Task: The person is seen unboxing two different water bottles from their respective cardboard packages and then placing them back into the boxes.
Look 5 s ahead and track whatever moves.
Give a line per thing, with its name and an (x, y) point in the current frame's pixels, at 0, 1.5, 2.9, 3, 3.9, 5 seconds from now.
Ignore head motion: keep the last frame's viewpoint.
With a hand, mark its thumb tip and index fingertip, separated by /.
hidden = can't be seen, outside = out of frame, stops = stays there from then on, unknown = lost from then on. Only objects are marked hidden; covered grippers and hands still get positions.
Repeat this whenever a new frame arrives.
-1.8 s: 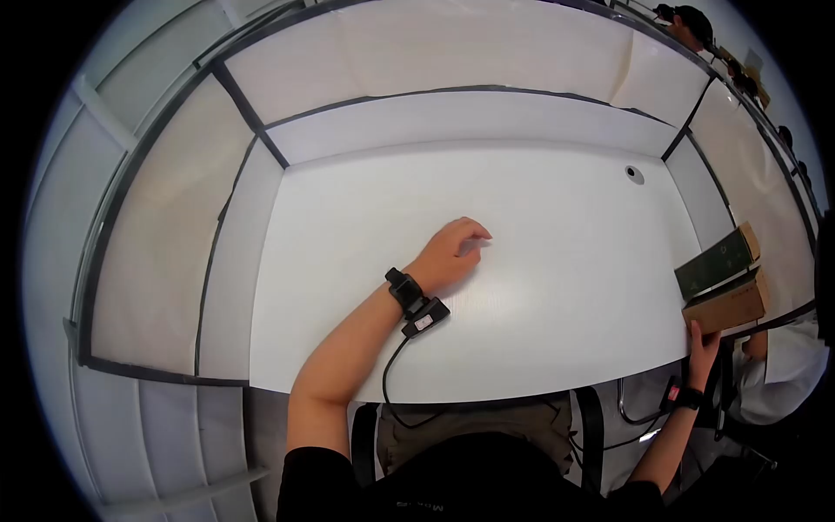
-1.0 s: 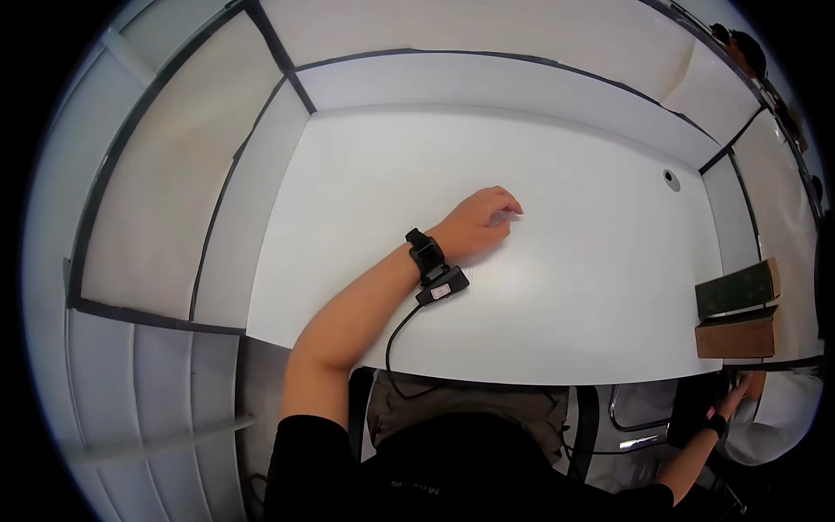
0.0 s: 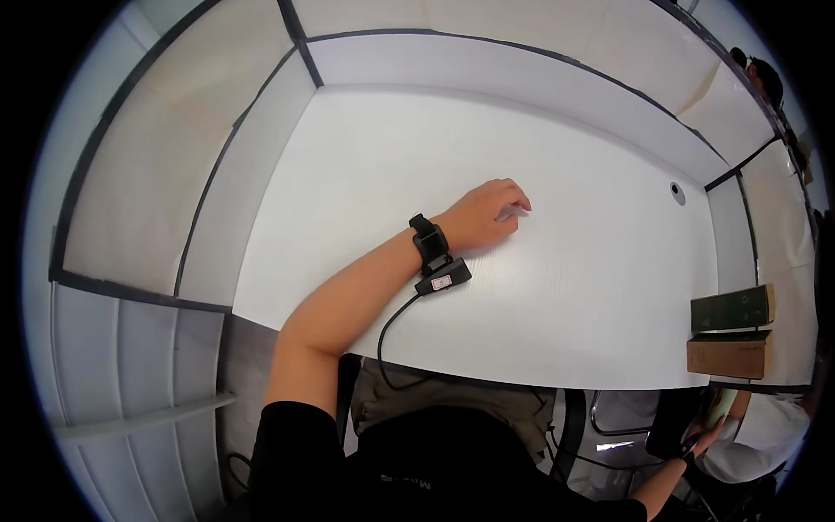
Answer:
light green water bottle with grey cap: (719, 408) (610, 232) (571, 167) (586, 161) (615, 150) (615, 150)
brown and green cardboard bottle box: hidden (551, 194) (483, 151) (486, 153) (492, 151) (505, 150)
left hand: (512, 218)/(522, 212) (535, 243)/(542, 203) (469, 137)/(486, 133) (473, 137)/(488, 132) (486, 138)/(497, 139) (507, 163)/(509, 154)
right hand: (723, 417)/(720, 407) (648, 266)/(639, 245) (614, 207)/(562, 197) (606, 201)/(570, 184) (611, 182)/(655, 161) (522, 231)/(536, 159)

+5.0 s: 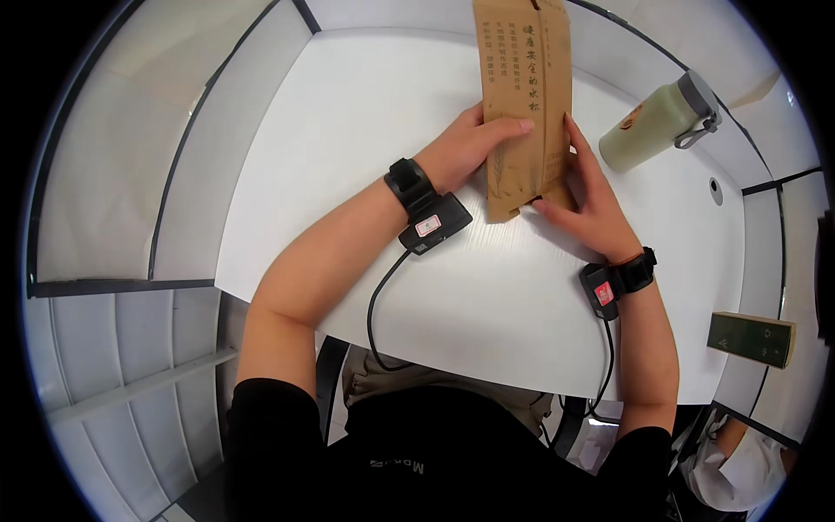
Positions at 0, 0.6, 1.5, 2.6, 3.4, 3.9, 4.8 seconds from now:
brown and green cardboard bottle box: (526, 104) (526, 107) (518, 136) (543, 120) (576, 108) (568, 105) (583, 93)
left hand: (527, 120)/(530, 110) (529, 123)/(531, 111) (510, 87)/(547, 121) (512, 91)/(531, 83) (543, 207)/(542, 91) (556, 206)/(533, 86) (537, 178)/(541, 90)
right hand: (540, 204)/(563, 120) (541, 204)/(565, 119) (515, 231)/(558, 117) (530, 211)/(565, 116) (573, 200)/(588, 111) (563, 198)/(584, 113) (570, 201)/(602, 108)

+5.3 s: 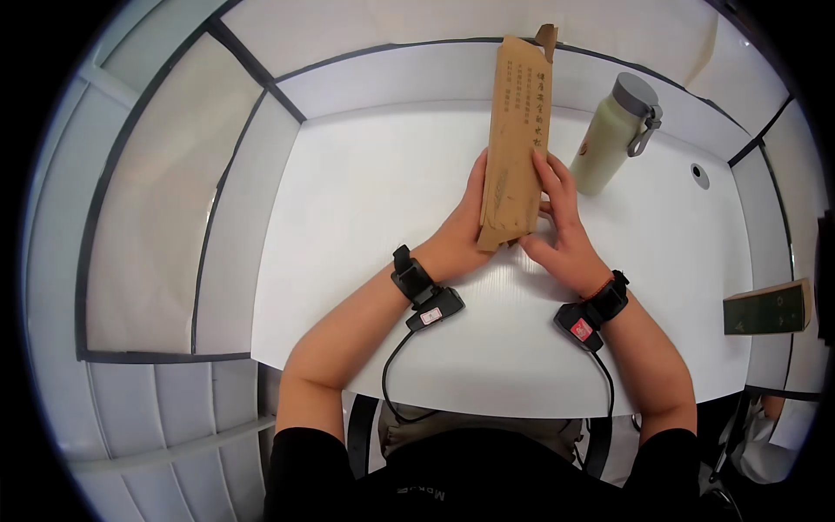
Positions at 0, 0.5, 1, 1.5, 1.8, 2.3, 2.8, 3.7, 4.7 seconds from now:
brown and green cardboard bottle box: (517, 141) (511, 141) (530, 136) (525, 141) (520, 139) (519, 150) (527, 134) (518, 124) (521, 133)
left hand: (518, 234)/(498, 140) (518, 238)/(497, 147) (496, 221)/(499, 149) (515, 246)/(490, 151) (508, 237)/(482, 145) (511, 228)/(486, 148) (488, 216)/(494, 156) (507, 221)/(499, 159) (507, 229)/(497, 161)
right hand: (527, 239)/(535, 153) (508, 239)/(526, 157) (522, 224)/(546, 151) (523, 225)/(544, 151) (531, 216)/(548, 152) (528, 220)/(537, 157) (547, 213)/(536, 162) (525, 221)/(521, 172) (519, 227)/(525, 175)

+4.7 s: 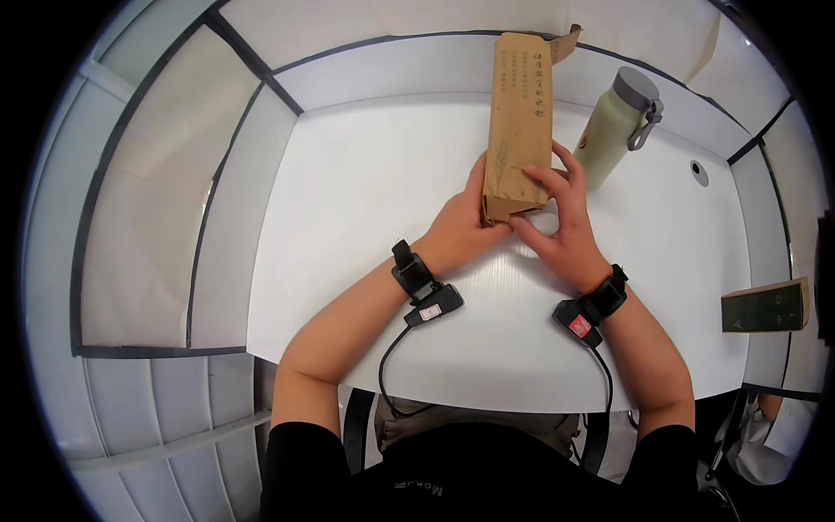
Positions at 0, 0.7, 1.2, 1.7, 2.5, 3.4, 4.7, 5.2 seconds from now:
brown and green cardboard bottle box: (521, 125) (521, 122) (521, 121) (511, 124) (509, 125) (510, 124) (501, 128) (498, 124)
left hand: (505, 222)/(496, 153) (503, 224)/(488, 151) (494, 234)/(493, 153) (498, 233)/(497, 155) (498, 232)/(494, 149) (505, 226)/(494, 153) (500, 198)/(501, 177) (502, 191)/(502, 181)

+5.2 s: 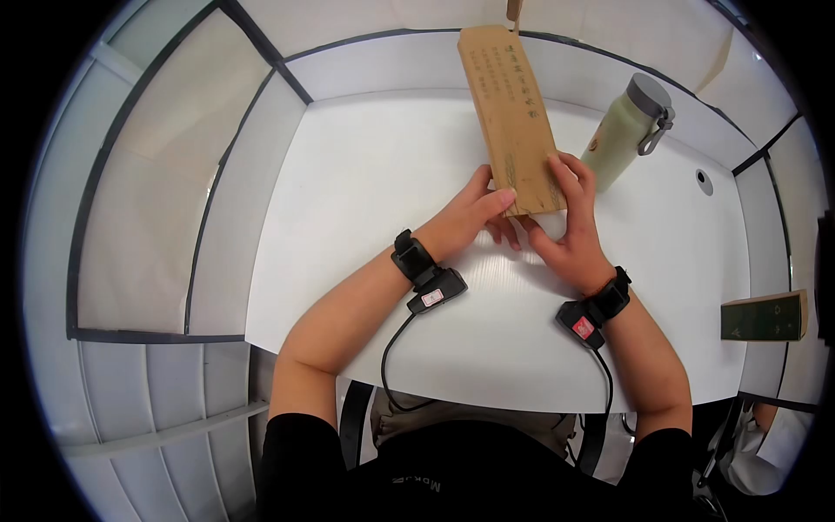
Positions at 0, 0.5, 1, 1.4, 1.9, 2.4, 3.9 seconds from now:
brown and green cardboard bottle box: (511, 121) (501, 154) (524, 138) (544, 166) (520, 144) stops
left hand: (513, 188)/(511, 178) (519, 227)/(530, 200) (524, 219)/(491, 155) (530, 240)/(502, 163) (525, 217)/(485, 151) (527, 217)/(486, 154) (520, 213)/(493, 139)
right hand: (535, 219)/(549, 155) (544, 233)/(547, 154) (530, 215)/(537, 159) (511, 249)/(532, 168) (582, 195)/(591, 134) (582, 93)/(556, 72) (654, 139)/(653, 102)

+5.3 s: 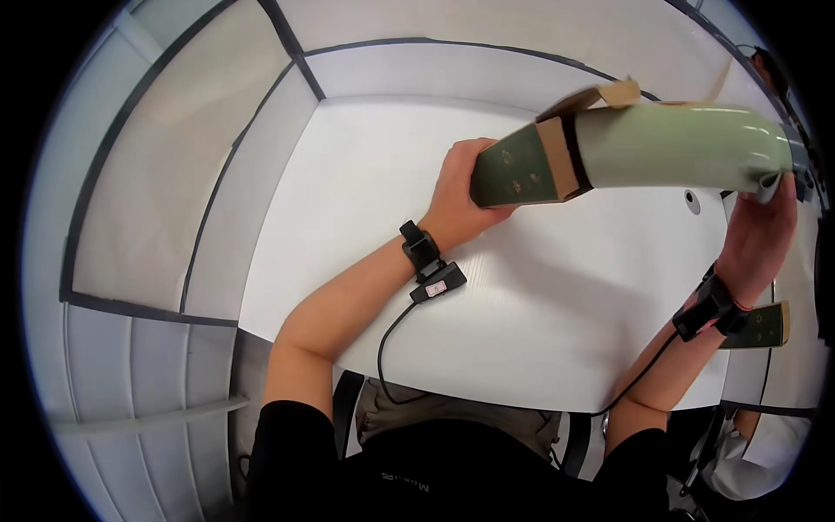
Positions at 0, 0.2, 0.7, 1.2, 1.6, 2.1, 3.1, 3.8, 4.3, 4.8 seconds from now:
light green water bottle with grey cap: (685, 146) (660, 151) (676, 149) (680, 147) (636, 134) (595, 128) (588, 126) (586, 144) hidden hidden
brown and green cardboard bottle box: (528, 164) (516, 176) (536, 184) (559, 179) (593, 177) (562, 197) (561, 197) (562, 190) (570, 191) (570, 194)
left hand: (513, 204)/(496, 145) (512, 207)/(500, 149) (526, 235)/(520, 162) (540, 243)/(529, 165) (646, 210)/(590, 83) (582, 148)/(582, 85) (566, 142)/(582, 91) (583, 172)/(591, 109) (585, 179)/(600, 132) (574, 169)/(591, 137)
right hand: (788, 187)/(770, 150) (766, 166)/(750, 147) (787, 190)/(777, 171) (728, 147)/(748, 119) (657, 130)/(679, 98) (600, 124)/(618, 92) (580, 154)/(591, 111) (650, 111)/(631, 120) (641, 155)/(631, 124) (618, 164)/(612, 153)

